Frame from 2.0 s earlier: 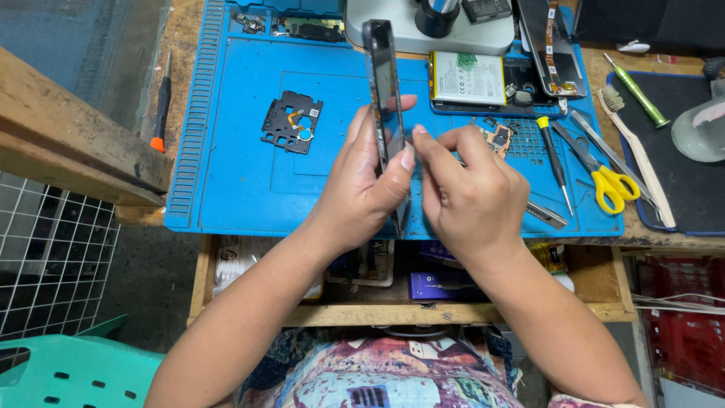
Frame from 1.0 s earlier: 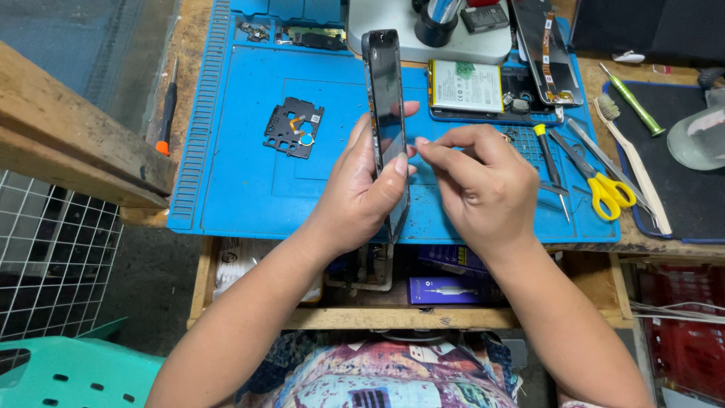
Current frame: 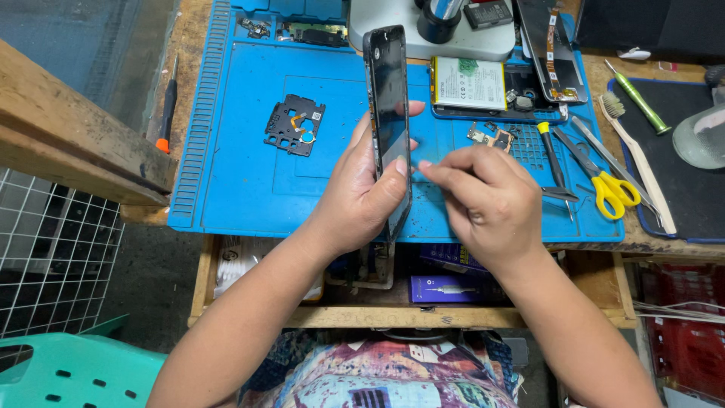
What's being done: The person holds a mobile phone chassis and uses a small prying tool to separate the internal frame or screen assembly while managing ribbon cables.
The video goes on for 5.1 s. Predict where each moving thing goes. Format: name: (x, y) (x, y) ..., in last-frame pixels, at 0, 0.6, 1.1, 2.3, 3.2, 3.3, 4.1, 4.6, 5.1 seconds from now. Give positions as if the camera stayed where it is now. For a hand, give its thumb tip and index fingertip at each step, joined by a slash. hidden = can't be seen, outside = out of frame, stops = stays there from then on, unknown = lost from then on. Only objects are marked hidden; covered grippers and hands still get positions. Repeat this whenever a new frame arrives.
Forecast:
slim silver metal prying tool: (549, 192) (540, 185) (542, 192) (551, 216) (552, 215) (555, 209) (551, 172) (574, 181) (580, 127)
left hand: (405, 166)/(414, 114) (405, 166)/(417, 111) (403, 166)/(415, 109) (421, 169)/(414, 116) (424, 169)/(416, 115) (424, 172)/(415, 115) (414, 171)/(416, 114) stops
right hand: (442, 184)/(425, 168) (435, 180)/(420, 167) (430, 192)/(419, 182) (433, 192)/(426, 175) (440, 201)/(424, 184) (439, 194)/(424, 182) (436, 153)/(420, 129) (456, 163)/(433, 144) (442, 94)/(429, 87)

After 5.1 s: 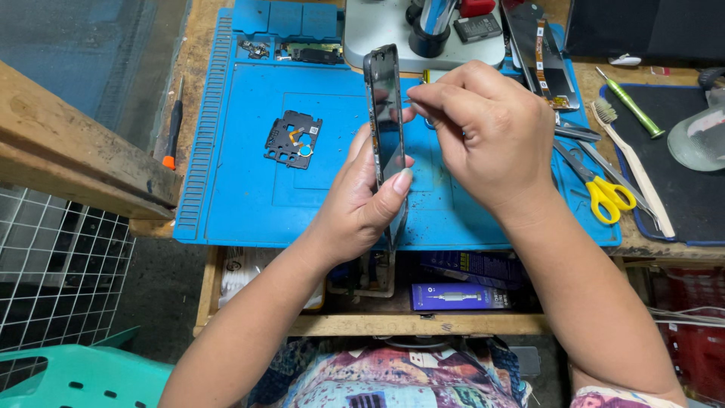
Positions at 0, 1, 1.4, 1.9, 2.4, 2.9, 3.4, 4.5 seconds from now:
slim silver metal prying tool: (564, 131) (563, 152) (557, 164) (563, 160) (542, 147) (543, 154) (560, 156) (556, 184)
left hand: (408, 177)/(406, 119) (410, 187)/(408, 131) (406, 182)/(405, 117) (399, 183)/(407, 132) (404, 177)/(407, 142) (400, 181)/(410, 134) (406, 182)/(406, 118) (410, 191)/(411, 134)
right hand: (430, 103)/(417, 97) (421, 115)/(418, 104) (419, 131)/(411, 125) (431, 132)/(426, 122) (437, 159)/(417, 149) (444, 167)/(418, 157) (422, 118)/(423, 114) (423, 158)/(419, 150)

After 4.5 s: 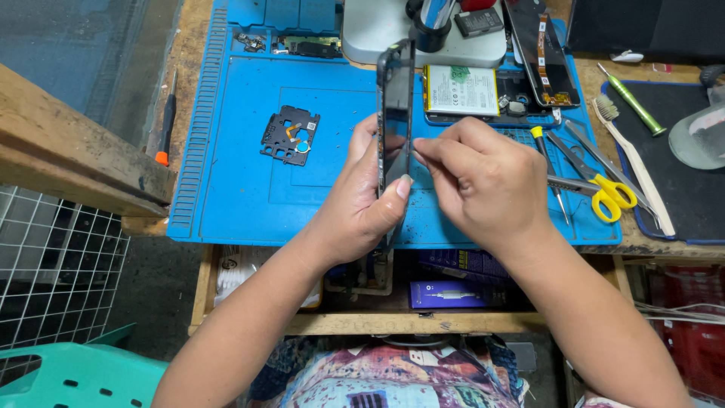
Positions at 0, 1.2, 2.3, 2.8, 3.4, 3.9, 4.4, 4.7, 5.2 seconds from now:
slim silver metal prying tool: (560, 182) (540, 158) (542, 197) (539, 214) (543, 210) (542, 215) (540, 217) (545, 204) (539, 203)
right hand: (424, 155)/(419, 147) (432, 165)/(416, 153) (417, 165)/(417, 156) (420, 179)/(417, 171) (418, 178)/(416, 172) (416, 185)/(417, 180) (418, 196)/(413, 189) (425, 178)/(419, 167) (424, 182)/(418, 175)

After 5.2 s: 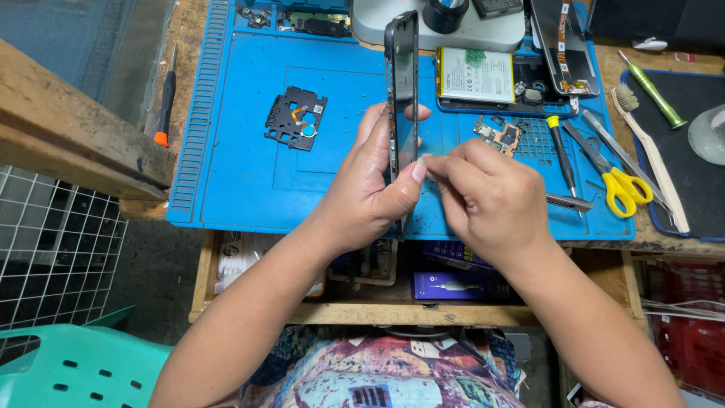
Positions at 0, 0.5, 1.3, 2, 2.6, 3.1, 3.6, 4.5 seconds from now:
black phone chassis: (403, 119) (401, 120) (399, 120) (397, 119) (406, 121) (401, 164) (382, 153) (391, 148)
slim silver metal prying tool: (557, 199) (554, 204) (550, 213) (552, 219) (558, 226) (601, 237) (568, 204) (559, 205)
left hand: (423, 171)/(419, 112) (422, 173)/(417, 114) (421, 167)/(417, 108) (419, 170)/(415, 112) (427, 184)/(406, 99) (442, 249)/(431, 123) (420, 253)/(423, 156) (422, 253)/(431, 150)
right hand: (436, 174)/(431, 167) (434, 181)/(427, 171) (430, 176)/(433, 171) (430, 188)/(427, 182) (435, 201)/(434, 197) (494, 233)/(460, 198) (454, 198)/(436, 180) (447, 187)/(432, 172)

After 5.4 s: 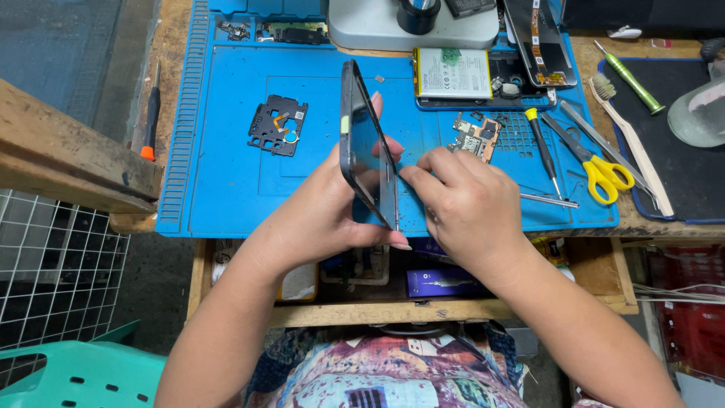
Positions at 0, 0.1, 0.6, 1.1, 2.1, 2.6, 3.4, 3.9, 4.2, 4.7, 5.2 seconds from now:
black phone chassis: (368, 151) (370, 151) (369, 151) (370, 152) (359, 141) (365, 131) (364, 150) (364, 163) (354, 216) (355, 211) (366, 239)
slim silver metal prying tool: (535, 198) (535, 195) (534, 203) (536, 202) (524, 179) (514, 173) (532, 216) (525, 198) (535, 219) (529, 223) (532, 226)
left hand: (404, 249)/(398, 151) (406, 247)/(397, 149) (406, 248)/(397, 153) (405, 247)/(399, 160) (394, 232)/(385, 153) (393, 224)/(379, 116) (398, 221)/(386, 126) (397, 231)/(387, 182) (395, 239)/(386, 199) (379, 211)/(385, 191) (372, 214)/(386, 153)
right hand: (413, 190)/(407, 173) (414, 188)/(407, 175) (417, 185)/(406, 174) (413, 201)/(405, 184) (405, 169)/(393, 160) (402, 162)/(391, 152) (417, 216)/(399, 202) (409, 193)/(397, 179) (421, 216)/(403, 203) (403, 216)/(401, 196) (407, 224)/(401, 208)

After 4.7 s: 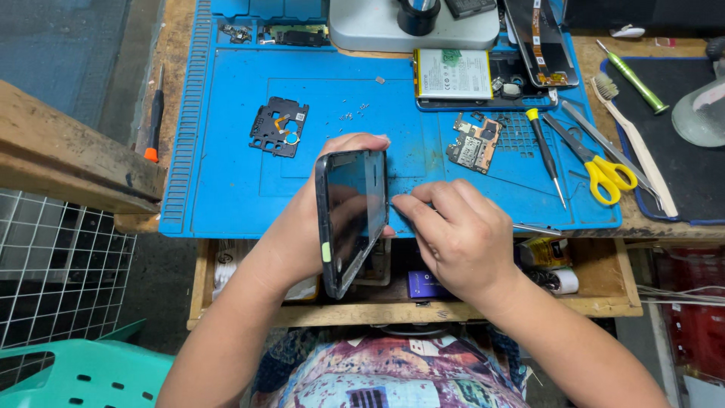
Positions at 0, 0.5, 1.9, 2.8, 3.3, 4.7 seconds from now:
black phone chassis: (352, 216) (363, 244) (359, 285) (370, 296) (375, 293) (371, 214)
slim silver metal prying tool: (527, 228) (530, 231) (526, 235) (525, 248) (532, 237) (572, 252)
left hand: (376, 216)/(381, 197) (370, 219)/(382, 159) (389, 238)/(384, 207) (392, 238)/(389, 214) (378, 238)/(390, 223) (369, 206)/(386, 148)
right hand: (400, 221)/(399, 201) (405, 229)/(399, 213) (412, 235)/(398, 224) (408, 240)/(402, 216) (422, 247)/(403, 233) (456, 231)/(439, 210)

